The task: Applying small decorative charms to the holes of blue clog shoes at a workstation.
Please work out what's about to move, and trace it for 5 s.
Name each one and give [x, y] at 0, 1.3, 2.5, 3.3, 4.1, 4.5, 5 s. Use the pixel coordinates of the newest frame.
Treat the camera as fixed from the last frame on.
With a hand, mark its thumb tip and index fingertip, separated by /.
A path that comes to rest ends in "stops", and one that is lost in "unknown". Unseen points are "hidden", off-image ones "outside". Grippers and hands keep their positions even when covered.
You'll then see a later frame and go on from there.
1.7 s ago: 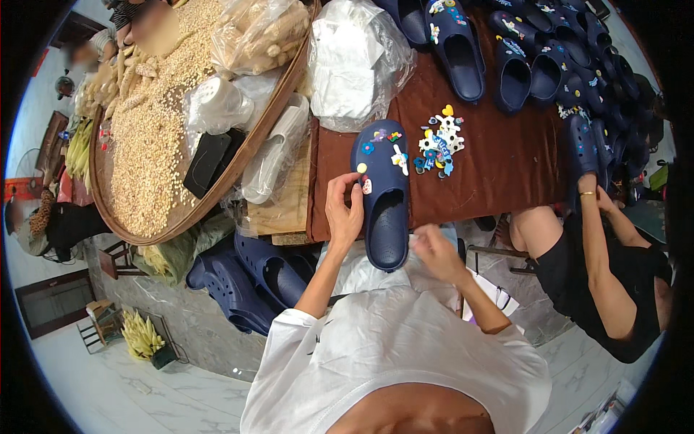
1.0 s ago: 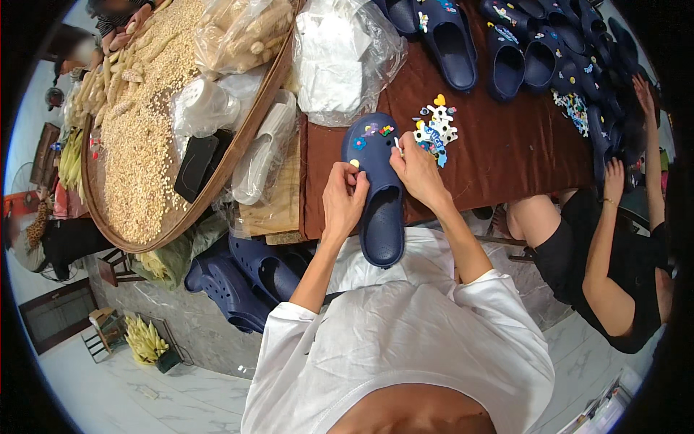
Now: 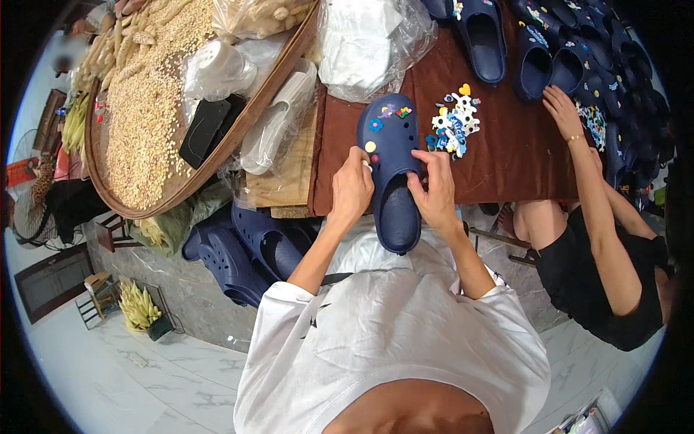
left hand: [365, 162]/[363, 159] [373, 132]/[368, 119] [387, 107]/[386, 101] [380, 104]/[382, 101] [415, 105]/[415, 102] [403, 123]/[407, 116] [377, 147]/[360, 144]
right hand: [406, 175]/[415, 152] [412, 119]/[424, 110] [403, 111]/[406, 109] [389, 113]/[404, 105] [454, 115]/[459, 114] [441, 115]/[443, 113] [372, 126]/[386, 110]

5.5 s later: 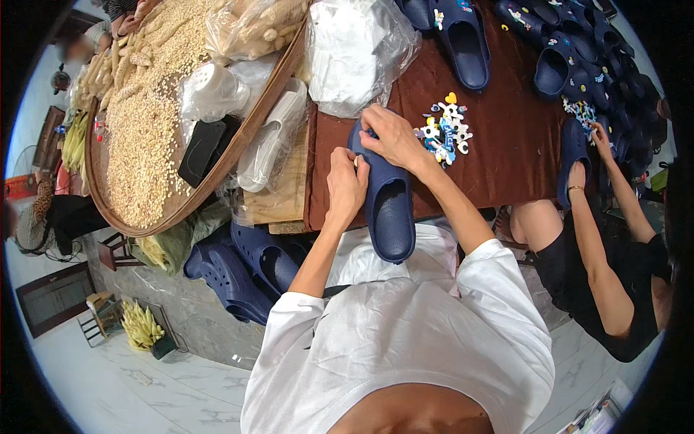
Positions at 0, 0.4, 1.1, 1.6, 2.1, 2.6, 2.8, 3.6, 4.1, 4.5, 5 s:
blue flower charm: [402, 133] [434, 129] hidden hidden hidden hidden hidden hidden hidden hidden hidden
left hand: [361, 158]/[350, 158] [358, 158]/[351, 156] [362, 169]/[355, 175] [375, 153]/[371, 163] [362, 169]/[356, 151] [362, 165]/[360, 153] [359, 159]/[361, 152] [360, 166]/[360, 152] [364, 165]/[358, 159] [361, 160]/[356, 158] [365, 164]/[365, 148]
right hand: [360, 137]/[367, 127] [425, 125]/[432, 121] [400, 159]/[397, 159] [389, 164]/[387, 148] [427, 140]/[431, 131] [387, 178]/[391, 164] [386, 178]/[389, 164] [389, 178]/[392, 164] stops

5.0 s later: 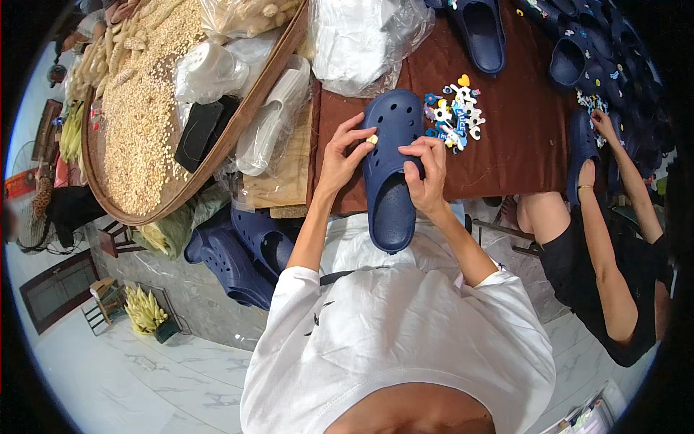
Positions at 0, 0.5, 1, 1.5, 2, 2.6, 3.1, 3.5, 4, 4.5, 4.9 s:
navy blue clog: [393, 169] [389, 168] [389, 169] [356, 154] [338, 115] stops
navy blue clog: [478, 27] [478, 27] [478, 27] [478, 27] [482, 14] [463, 40] [411, 151] [416, 151] [420, 159] stops
round pale yellow charm: [372, 139] [373, 134] [314, 87] stops
white lettering charm: outside outside outside outside outside outside outside [431, 59] [395, 140] stops
left hand: [372, 146]/[373, 129] [369, 130]/[372, 127] [367, 159]/[350, 132] [336, 180]/[328, 151] [317, 128]/[310, 102] [322, 152]/[318, 129] [384, 152]/[389, 129] [403, 137]/[397, 119] [400, 127]/[401, 124] [397, 128]/[398, 125] [385, 126]/[392, 123]
right hand: [402, 164]/[404, 150] [398, 160]/[400, 148] [404, 191]/[426, 159] [376, 197]/[390, 162] [478, 69]/[502, 61] [470, 86]/[475, 84] [415, 201]/[428, 188] [410, 114]/[433, 109] [431, 107]/[435, 109] [423, 114]/[436, 117] [442, 114]/[443, 116]

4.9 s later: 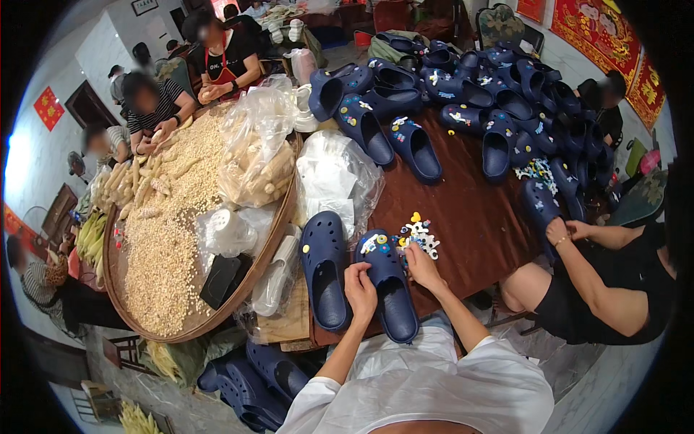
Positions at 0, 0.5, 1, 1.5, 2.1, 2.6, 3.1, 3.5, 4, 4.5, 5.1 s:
white lettering charm: [365, 280] [366, 280] [366, 279] [367, 278] [359, 277] hidden hidden hidden [386, 242] hidden hidden
left hand: [361, 270]/[366, 267] [373, 272]/[365, 266] [364, 271]/[367, 266] [373, 272]/[363, 268] [358, 275]/[358, 271] [371, 253]/[361, 240] [369, 250]/[362, 247] [363, 247]/[357, 248] [395, 234]/[389, 235] [415, 255]/[399, 235] [388, 285]/[390, 265]
right hand: [405, 249]/[407, 251] [377, 252]/[395, 245] [399, 242]/[407, 239] [376, 246]/[379, 232] [378, 244]/[382, 239] [396, 252]/[398, 246] [391, 254]/[389, 250] [390, 256]/[388, 253] [396, 257]/[394, 239] [427, 238]/[431, 225] [430, 259]/[430, 248]

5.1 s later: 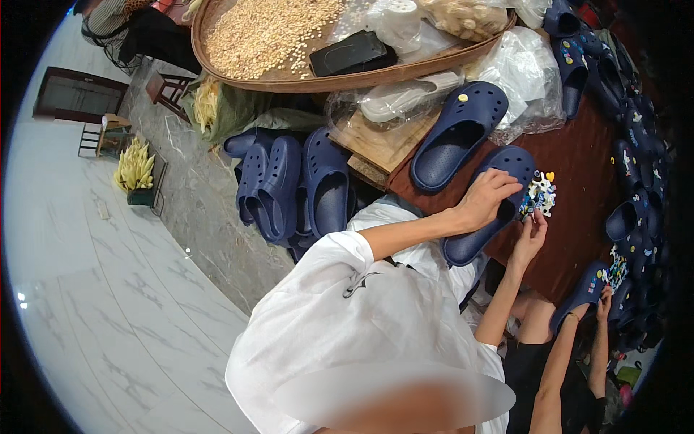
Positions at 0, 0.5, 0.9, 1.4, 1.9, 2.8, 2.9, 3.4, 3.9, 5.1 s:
navy blue clog: [490, 204] [374, 150] [310, 170] [310, 161] [317, 158] stops
navy blue clog: [570, 74] [570, 74] [570, 74] [570, 74] [570, 74] [564, 75] [573, 82] [579, 132] [517, 188] [507, 199]
left hand: [498, 199]/[519, 188] [345, 170]/[366, 143] [286, 173]/[294, 151] [284, 166]/[286, 140] [282, 166]/[280, 142] [460, 168]/[478, 147] [461, 168]/[481, 149] [460, 164]/[481, 146] [466, 166]/[479, 156] [494, 183]/[498, 167]
right hand: [528, 217]/[535, 210] [512, 212]/[514, 205] [493, 205]/[494, 199] [499, 209]/[500, 204] [501, 205]/[502, 199] [558, 111]/[559, 121] [561, 116]/[560, 124] [568, 160]/[567, 166] [474, 244]/[494, 237] [523, 186]/[525, 189]

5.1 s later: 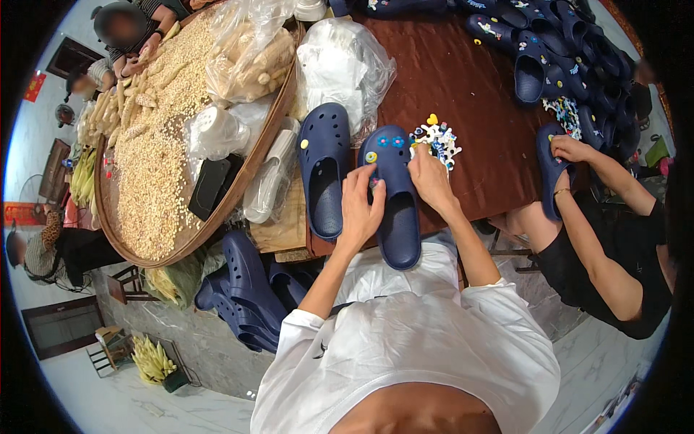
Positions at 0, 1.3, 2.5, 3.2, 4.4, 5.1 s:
left hand: [381, 184]/[375, 168] [386, 152]/[390, 137] [379, 157]/[374, 145] [382, 181]/[367, 172] [363, 177]/[363, 175] [373, 190]/[377, 180]
right hand: [411, 156]/[417, 155] [397, 146]/[401, 136] [413, 141]/[413, 133] [373, 163]/[372, 154] [393, 157]/[395, 154] [380, 194]/[387, 181]

